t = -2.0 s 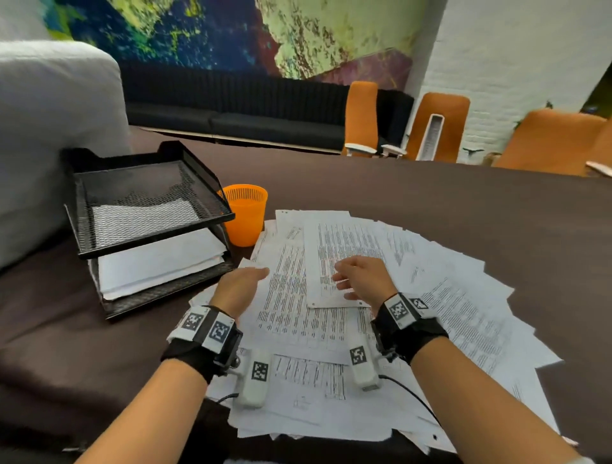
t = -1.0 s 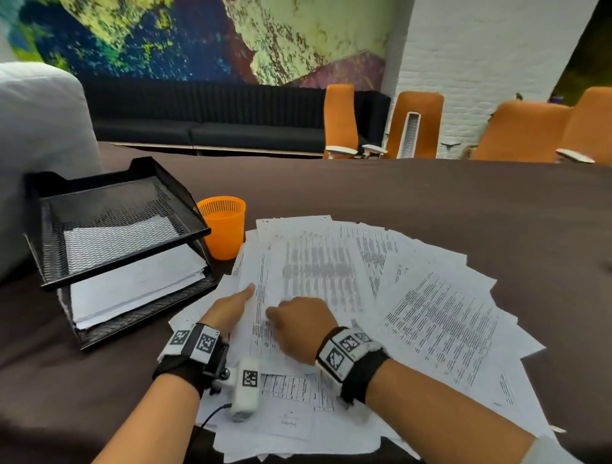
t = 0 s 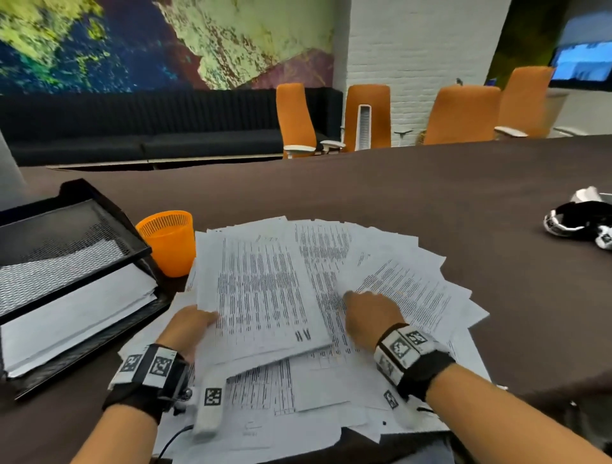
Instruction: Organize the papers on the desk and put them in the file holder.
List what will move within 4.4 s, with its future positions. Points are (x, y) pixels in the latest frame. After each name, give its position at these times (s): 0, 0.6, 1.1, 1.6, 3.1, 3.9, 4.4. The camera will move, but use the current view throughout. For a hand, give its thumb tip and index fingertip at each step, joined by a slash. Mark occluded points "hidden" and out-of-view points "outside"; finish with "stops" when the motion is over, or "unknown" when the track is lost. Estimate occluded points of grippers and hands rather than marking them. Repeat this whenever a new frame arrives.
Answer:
stack of printed papers: (260, 292) (275, 306) (316, 314) (294, 321) (301, 241) (300, 252) (221, 305)
left hand: (218, 319)/(215, 317) (243, 319)/(239, 320) (286, 330)/(278, 317) (249, 327)/(253, 321) (254, 258)/(257, 246) (270, 258)/(266, 245) (203, 311)/(207, 311)
right hand: (357, 312)/(349, 303) (277, 325)/(289, 307) (357, 297)/(363, 293) (414, 309)/(460, 288) (347, 231)/(345, 221) (338, 226)/(334, 207) (307, 282)/(312, 288)

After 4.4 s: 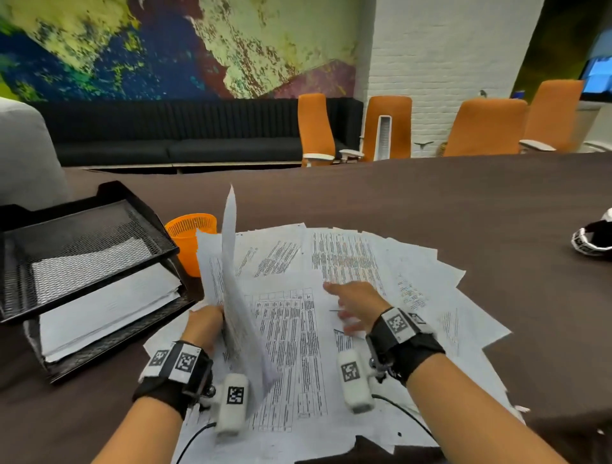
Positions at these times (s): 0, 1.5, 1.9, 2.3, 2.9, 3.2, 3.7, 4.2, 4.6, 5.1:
stack of printed papers: (241, 306) (273, 340) (265, 347) (267, 349) (268, 347) (268, 347) (286, 348) (288, 360) (291, 286) (314, 252)
left hand: (223, 311)/(227, 312) (243, 322)/(240, 319) (236, 332)/(226, 333) (236, 334)/(229, 335) (232, 327)/(229, 331) (231, 328)/(230, 330) (246, 324)/(243, 333) (241, 307)/(242, 323) (260, 298)/(261, 289) (286, 252)/(277, 224)
right hand: (325, 288)/(329, 295) (324, 313)/(336, 282) (329, 308)/(339, 286) (356, 297)/(393, 281) (372, 286)/(375, 292) (370, 282)/(370, 286) (404, 243)/(403, 235) (372, 279)/(370, 272) (335, 287)/(350, 271) (355, 244)/(353, 221)

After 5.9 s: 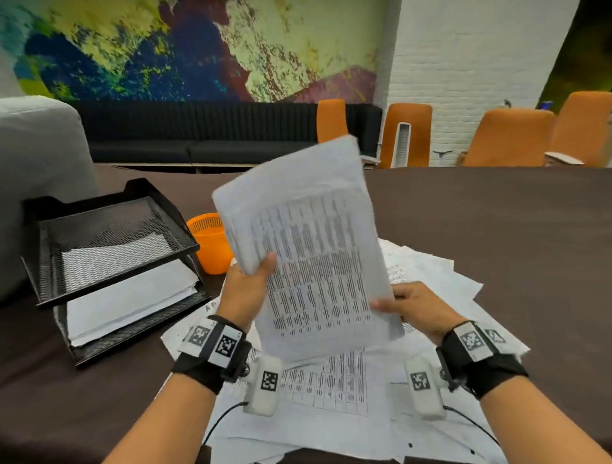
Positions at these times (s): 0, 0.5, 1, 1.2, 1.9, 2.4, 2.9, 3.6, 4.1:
stack of printed papers: (308, 254) (236, 329) (156, 308) (129, 299) stops
stack of printed papers with blue handwriting: hidden (279, 287) (279, 287) (279, 287) (279, 287) (311, 281) (340, 312) (338, 330) (293, 309)
left hand: (275, 252)/(274, 243) (186, 317)/(192, 321) (35, 330)/(93, 324) (37, 362)/(75, 359) (224, 297)/(217, 294) (245, 290)/(225, 274) (294, 296)/(288, 293) (298, 325)/(288, 321) (261, 310)/(255, 316)
right hand: (367, 305)/(367, 300) (298, 327)/(294, 322) (221, 307)/(218, 302) (175, 294)/(178, 295) (328, 287)/(336, 292) (344, 299)/(337, 293) (376, 335)/(373, 331) (366, 329)/(365, 324) (320, 301)/(332, 295)

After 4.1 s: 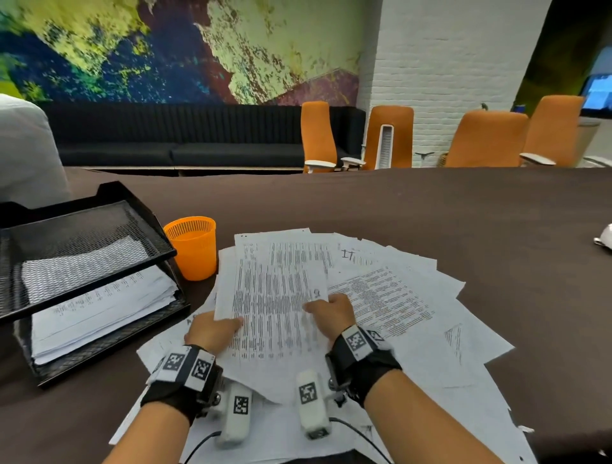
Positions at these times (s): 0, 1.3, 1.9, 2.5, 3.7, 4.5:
stack of printed papers with blue handwriting: (274, 316) (278, 307) (273, 317) (285, 303) (293, 319) (249, 321)
left hand: (244, 317)/(238, 322) (233, 324)/(238, 322) (244, 321)/(242, 327) (261, 318)/(265, 317) (262, 324)/(264, 307) (220, 325)/(216, 318)
right hand: (305, 305)/(317, 298) (345, 309)/(328, 294) (326, 291)/(352, 266) (363, 286)/(368, 296) (335, 303)/(350, 305) (291, 315)/(294, 312)

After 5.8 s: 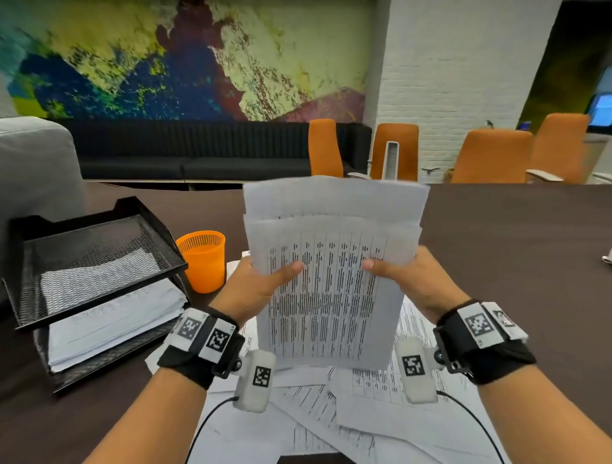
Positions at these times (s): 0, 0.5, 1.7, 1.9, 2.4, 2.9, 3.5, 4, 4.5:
stack of printed papers with blue handwriting: (330, 276) (274, 318) (133, 327) (118, 326) stops
loose bunch of printed sheets: hidden hidden (296, 292) (296, 292) (296, 292) (296, 292) (309, 301) (296, 318) (294, 319)
left hand: (307, 259)/(300, 247) (228, 299)/(240, 301) (59, 350)/(109, 344) (82, 354)/(111, 380) (190, 328)/(201, 332) (284, 311)/(271, 305) (288, 335)/(288, 329) (275, 362)/(277, 351) (270, 354)/(272, 342)
right hand: (366, 262)/(363, 243) (344, 318)/(342, 323) (179, 317)/(181, 316) (141, 314)/(154, 318) (246, 299)/(247, 304) (339, 321)/(354, 315) (341, 390)/(362, 367) (334, 381)/(362, 365) (338, 338)/(350, 349)

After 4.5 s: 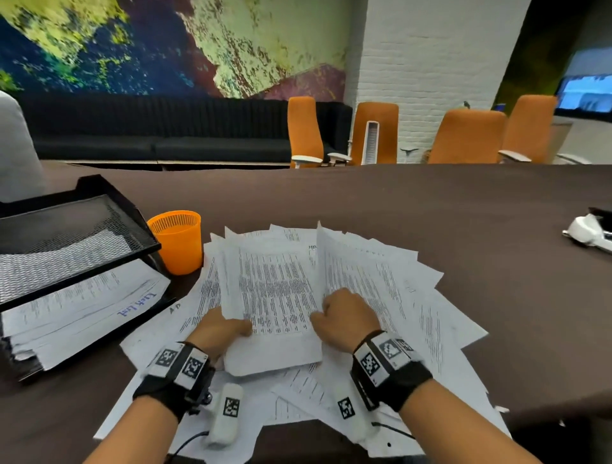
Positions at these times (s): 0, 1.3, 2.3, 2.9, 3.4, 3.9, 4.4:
loose bunch of printed sheets: (273, 298) (253, 307) (272, 292) (264, 298) (261, 309) (263, 313) (278, 333)
left hand: (250, 333)/(251, 321) (222, 326)/(214, 322) (244, 302)/(244, 305) (224, 318)/(220, 320) (220, 312)/(214, 316) (216, 326)/(212, 327) (253, 292)/(253, 305)
right hand: (317, 315)/(328, 325) (339, 322)/(350, 298) (239, 343)/(256, 357) (327, 312)/(351, 320) (334, 312)/(373, 283) (362, 308)/(366, 308) (250, 288)/(258, 311)

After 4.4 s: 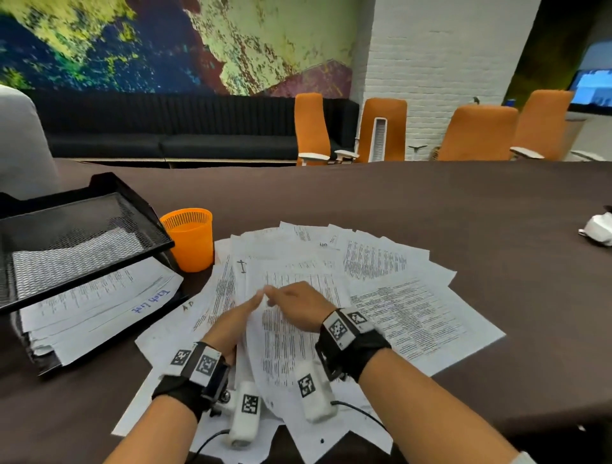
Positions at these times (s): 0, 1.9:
loose bunch of printed sheets: (292, 330) (281, 323)
left hand: (266, 289)/(265, 302) (243, 289)/(242, 306)
right hand: (264, 285)/(272, 309) (328, 320)/(303, 309)

